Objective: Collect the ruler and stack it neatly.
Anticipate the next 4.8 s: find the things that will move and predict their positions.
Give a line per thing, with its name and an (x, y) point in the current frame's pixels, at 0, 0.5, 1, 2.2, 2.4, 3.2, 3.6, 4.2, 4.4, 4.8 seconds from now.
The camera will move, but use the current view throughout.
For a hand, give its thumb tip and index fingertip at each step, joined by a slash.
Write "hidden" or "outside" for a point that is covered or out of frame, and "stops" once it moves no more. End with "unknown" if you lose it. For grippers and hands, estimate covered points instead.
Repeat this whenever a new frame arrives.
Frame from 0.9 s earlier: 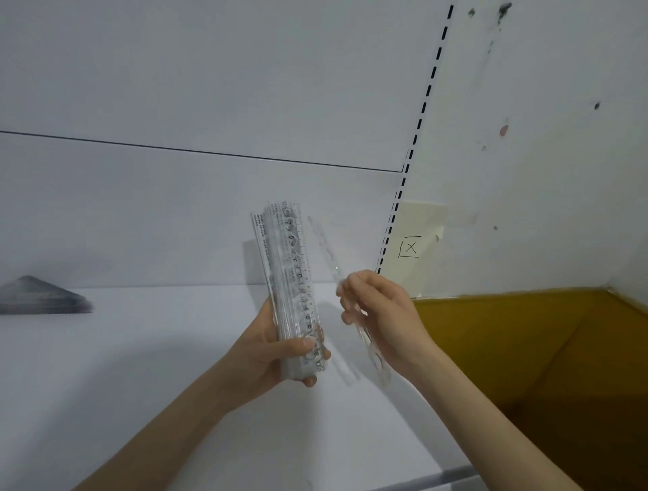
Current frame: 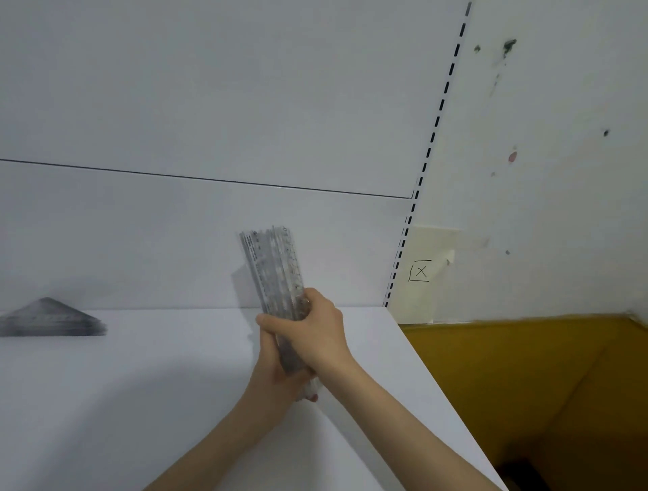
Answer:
stack of clear straight rulers: (280, 307) (316, 315) (285, 355) (285, 360) (283, 361) (288, 360) (290, 360) (289, 359) (280, 361) (228, 341)
left hand: (308, 348)/(310, 316) (319, 375)/(297, 329) (250, 384)/(250, 357) (225, 386)/(227, 362) (226, 387)/(227, 357) (223, 388)/(230, 360) (219, 389)/(221, 368) (221, 380)/(232, 356) (215, 379)/(225, 358) (165, 361)/(172, 344)
right hand: (257, 314)/(283, 300) (303, 325)/(330, 320) (291, 374)/(296, 354) (328, 370)/(334, 350) (333, 376)/(326, 351) (362, 358)/(348, 340) (351, 369)/(358, 352) (351, 366)/(354, 348) (343, 369)/(349, 350) (292, 350)/(298, 332)

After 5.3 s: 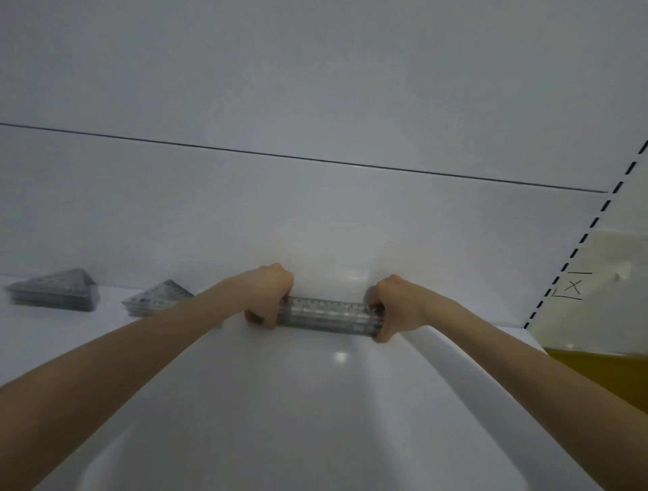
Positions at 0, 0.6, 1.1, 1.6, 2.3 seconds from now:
left hand: (265, 327)/(270, 312) (266, 330)/(275, 302) (266, 329)/(263, 304) (294, 329)/(287, 302) (255, 328)/(264, 306)
right hand: (380, 338)/(385, 322) (366, 338)/(373, 319) (366, 336)/(372, 315) (335, 326)/(338, 304) (392, 338)/(391, 317)

